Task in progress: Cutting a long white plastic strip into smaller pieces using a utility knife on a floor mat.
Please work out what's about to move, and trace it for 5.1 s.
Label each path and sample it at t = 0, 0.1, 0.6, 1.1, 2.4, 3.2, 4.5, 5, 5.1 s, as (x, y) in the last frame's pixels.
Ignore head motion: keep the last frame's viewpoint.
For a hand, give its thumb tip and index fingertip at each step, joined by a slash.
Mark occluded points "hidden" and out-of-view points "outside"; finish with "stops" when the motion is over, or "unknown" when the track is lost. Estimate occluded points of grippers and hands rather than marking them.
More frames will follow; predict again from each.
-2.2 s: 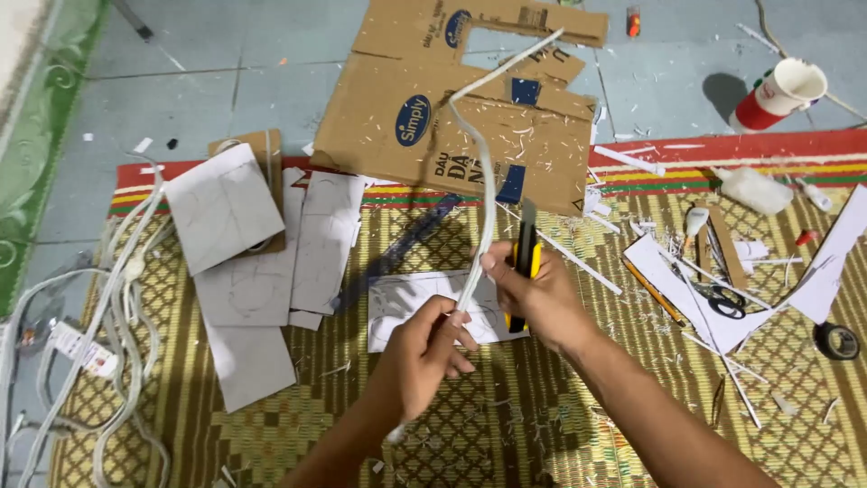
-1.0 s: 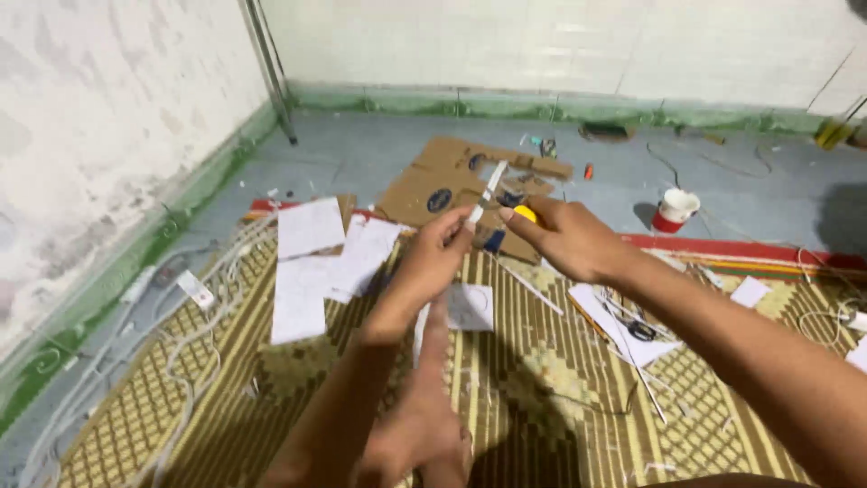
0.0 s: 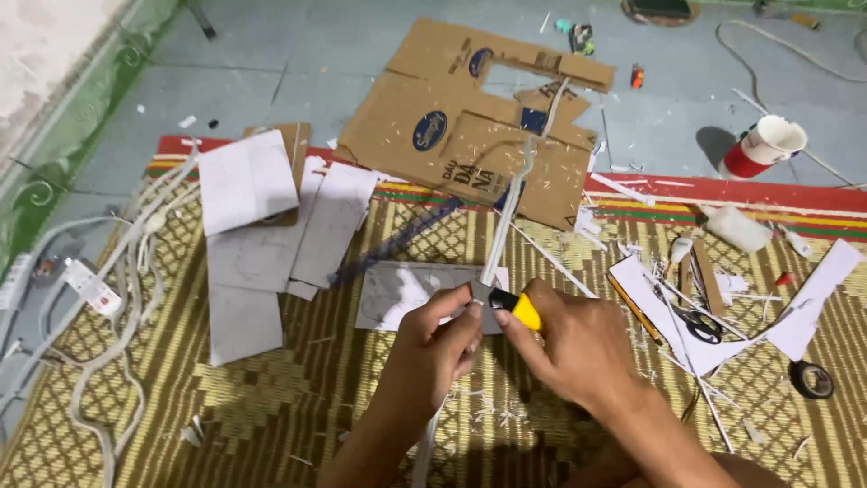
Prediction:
long white plastic strip: (503, 230) (503, 230) (509, 245) (506, 267) (531, 280) (507, 254) (526, 240) (526, 245) (528, 247)
yellow and black utility knife: (524, 310) (524, 310) (564, 296) (522, 332) (561, 302) (518, 330) (512, 342) (607, 279) (619, 276)
left hand: (475, 316)/(493, 302) (476, 315)/(492, 300) (460, 348)/(477, 328) (464, 340)/(471, 322) (501, 375)/(510, 350) (476, 341)/(492, 343) (464, 352)/(486, 344) (451, 358)/(470, 335) (455, 356)/(480, 346)
right hand: (507, 312)/(533, 318) (505, 312)/(536, 319) (536, 301)/(562, 307) (501, 336)/(535, 341) (526, 310)/(523, 315) (501, 333)/(522, 347) (492, 347)/(528, 351) (581, 275)/(602, 291) (603, 271)/(617, 290)

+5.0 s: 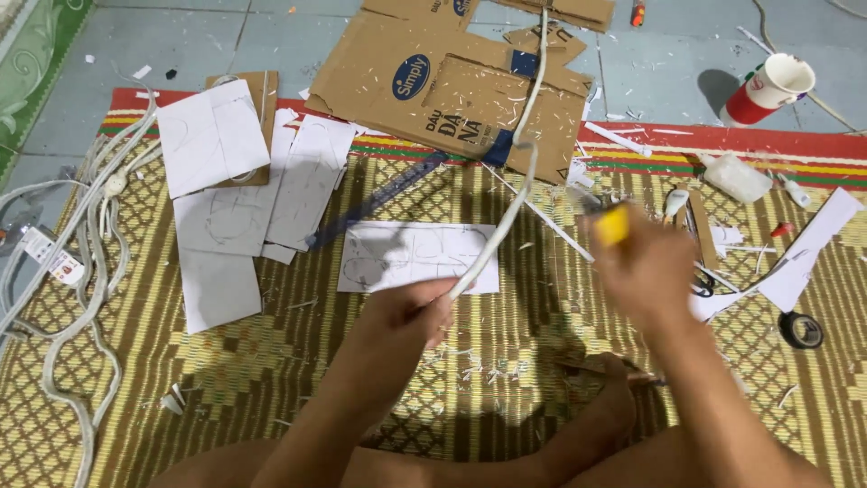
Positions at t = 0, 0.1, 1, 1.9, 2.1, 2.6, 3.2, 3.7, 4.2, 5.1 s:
long white plastic strip: (527, 186) (528, 189) (557, 170) (563, 167) (567, 167) (573, 160) (584, 165) (586, 165) (562, 165) (580, 170)
yellow and black utility knife: (612, 225) (627, 221) (514, 289) (518, 287) (517, 287) (519, 288) (524, 287) (542, 283) (640, 241) (528, 300)
left hand: (444, 309)/(465, 285) (448, 307)/(475, 296) (466, 296)/(477, 312) (465, 295)/(478, 290) (460, 296)/(473, 290) (455, 305)/(472, 284) (462, 293)/(483, 276) (462, 305)/(484, 283) (439, 301)/(458, 281) (469, 304)/(496, 276)
right hand: (585, 221)/(607, 238) (609, 215)/(623, 237) (498, 291)/(532, 297) (501, 288)/(530, 300) (503, 289)/(532, 296) (502, 297)/(536, 299) (505, 293)/(545, 293) (521, 280)/(565, 288) (626, 235)/(621, 263) (508, 298)/(547, 313)

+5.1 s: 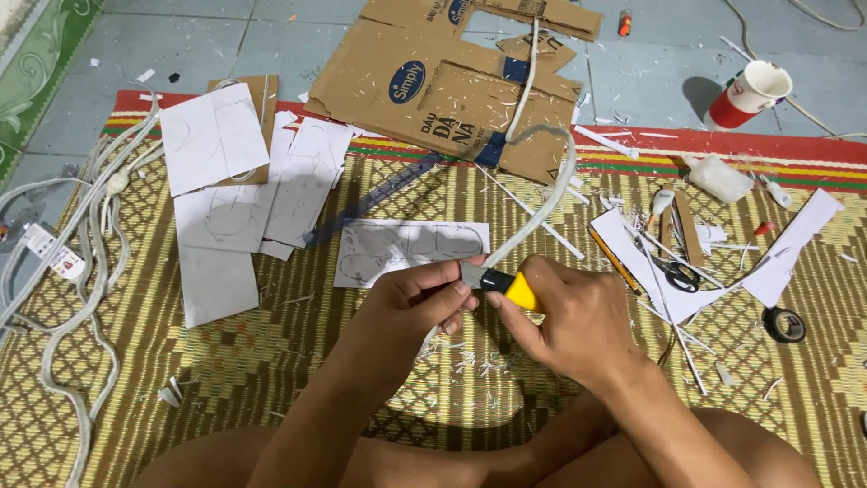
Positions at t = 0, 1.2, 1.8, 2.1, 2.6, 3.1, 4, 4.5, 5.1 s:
long white plastic strip: (569, 163) (583, 177) (589, 215) (553, 240) (574, 273) (569, 317) (553, 302) (562, 307) (550, 219)
yellow and black utility knife: (519, 291) (541, 297) (520, 344) (528, 350) (548, 421) outside (584, 415) (601, 384) (595, 335)
left hand: (462, 293)/(488, 266) (461, 300)/(469, 275) (470, 331)/(483, 309) (480, 351)/(485, 332) (498, 417)/(502, 380) (519, 463)/(512, 417) (495, 459)/(517, 433) outside/(513, 459) (486, 396)/(498, 360)
right hand: (499, 289)/(537, 304) (521, 301)/(540, 308) (502, 350)/(526, 360) (503, 345)/(529, 363) (529, 418)/(544, 444) outside (545, 403)/(540, 401) (552, 373)/(556, 368) (547, 339)/(528, 312)

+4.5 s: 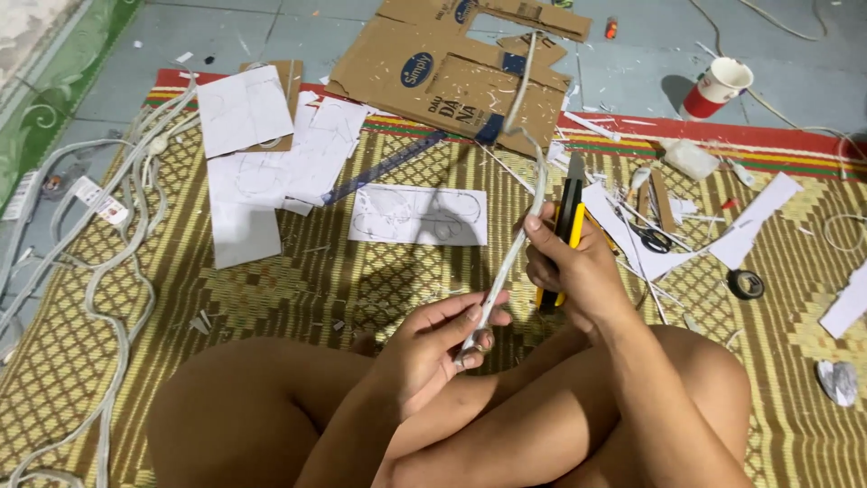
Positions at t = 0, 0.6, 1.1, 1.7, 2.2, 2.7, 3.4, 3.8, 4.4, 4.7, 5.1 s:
long white plastic strip: (540, 169) (533, 109) (387, 139) (484, 199) (480, 178) (478, 183) (474, 180) (480, 179) (485, 175) stops
yellow and black utility knife: (569, 230) (567, 206) (579, 206) (555, 177) (510, 223) (508, 220) (511, 224) (515, 218) (508, 223) (511, 216) (507, 215)
left hand: (475, 319)/(503, 298) (484, 243)/(493, 224) (488, 223)/(500, 217) (493, 218)/(502, 235) (473, 216)/(476, 191) (468, 213)/(480, 190) (467, 212)/(478, 183) (470, 212)/(478, 185) (464, 205)/(476, 175) (470, 208)/(478, 177) (471, 205)/(475, 174)
right hand: (533, 225)/(537, 224) (531, 207)/(518, 197) (542, 206)/(535, 213) (526, 171)/(518, 178) (498, 222)/(522, 235) (497, 222)/(526, 234) (500, 228)/(525, 236) (502, 218)/(528, 230) (498, 223)/(520, 234) (500, 217)/(528, 229) (495, 215)/(518, 228)

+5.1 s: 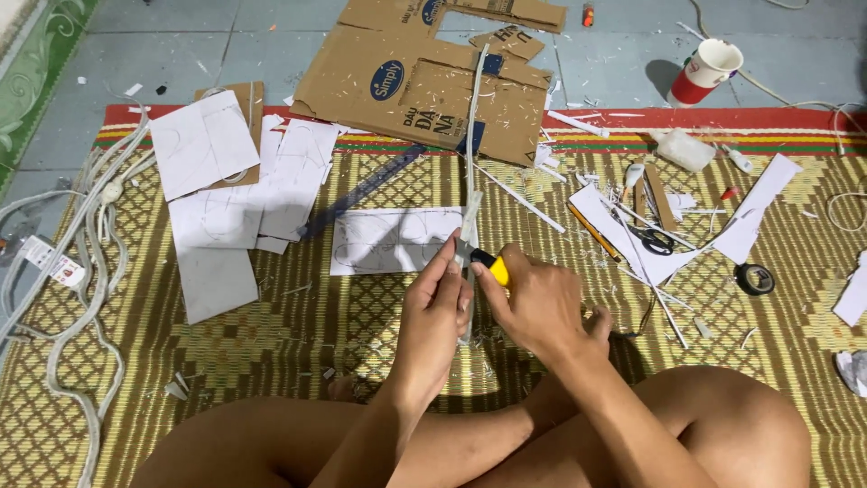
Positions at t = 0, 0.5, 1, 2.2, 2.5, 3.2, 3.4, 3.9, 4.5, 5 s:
long white plastic strip: (470, 230) (488, 274) (502, 243) (521, 290) (481, 292) (477, 306) (475, 307) (477, 307) (482, 314) (474, 293)
yellow and black utility knife: (496, 270) (540, 222) (493, 283) (675, 209) (512, 266) (484, 283) (482, 282) (484, 281) (490, 277) (528, 255)
left hand: (456, 271)/(456, 231) (509, 332)/(514, 283) (447, 275)/(457, 247) (411, 312)/(428, 286) (418, 287)/(445, 262) (435, 277)/(448, 251) (438, 281)/(454, 253) (431, 276)/(443, 249) (436, 279)/(448, 252) (426, 284)/(439, 247)
right hand: (483, 273)/(510, 281) (531, 214)/(539, 254) (480, 282)/(503, 290) (673, 196)/(652, 223) (496, 262)/(503, 277) (464, 284)/(492, 289) (461, 283)/(490, 288) (464, 283)/(490, 285) (469, 281)/(495, 279) (520, 247)/(519, 275)

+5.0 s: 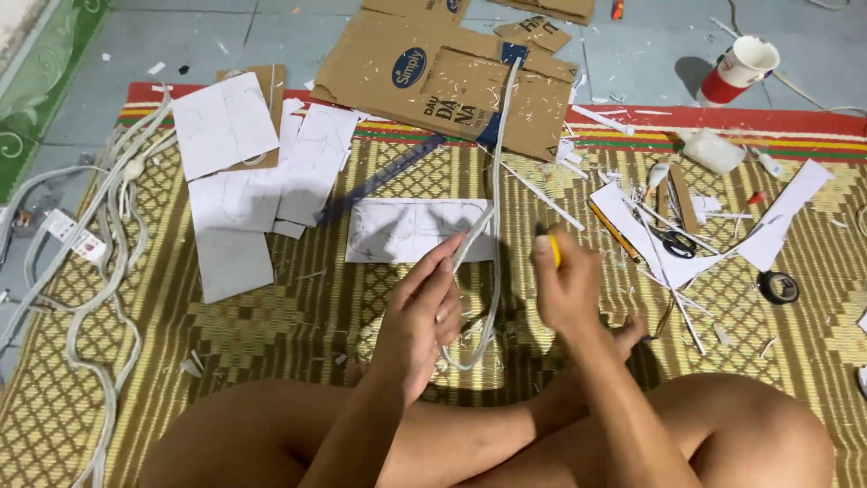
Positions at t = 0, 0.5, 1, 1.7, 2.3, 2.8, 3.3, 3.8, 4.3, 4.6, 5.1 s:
long white plastic strip: (496, 285) (496, 288) (497, 275) (467, 321) (492, 282) (489, 236) (589, 220) (584, 199) (562, 192) (567, 191) (575, 191)
yellow and black utility knife: (551, 249) (543, 251) (591, 215) (540, 240) (524, 246) (524, 252) (526, 271) (562, 225) (568, 223) (505, 255) (496, 265)
left hand: (449, 273)/(462, 238) (472, 277)/(483, 242) (488, 302)/(502, 308) (350, 221)/(387, 217) (430, 194)/(458, 208) (434, 237)/(448, 249) (451, 265)/(464, 267) (470, 253)/(493, 252) (450, 237)/(467, 251) (451, 240)/(463, 254) (460, 248)/(480, 244)
right hand: (544, 241)/(541, 270) (495, 258)/(495, 251) (544, 217)/(539, 215) (517, 221)/(504, 239) (477, 266)/(471, 245) (504, 256)/(494, 233) (520, 258)/(497, 237) (510, 230)/(510, 223) (524, 217)/(516, 217) (485, 259)/(503, 272) (482, 265)/(508, 274)

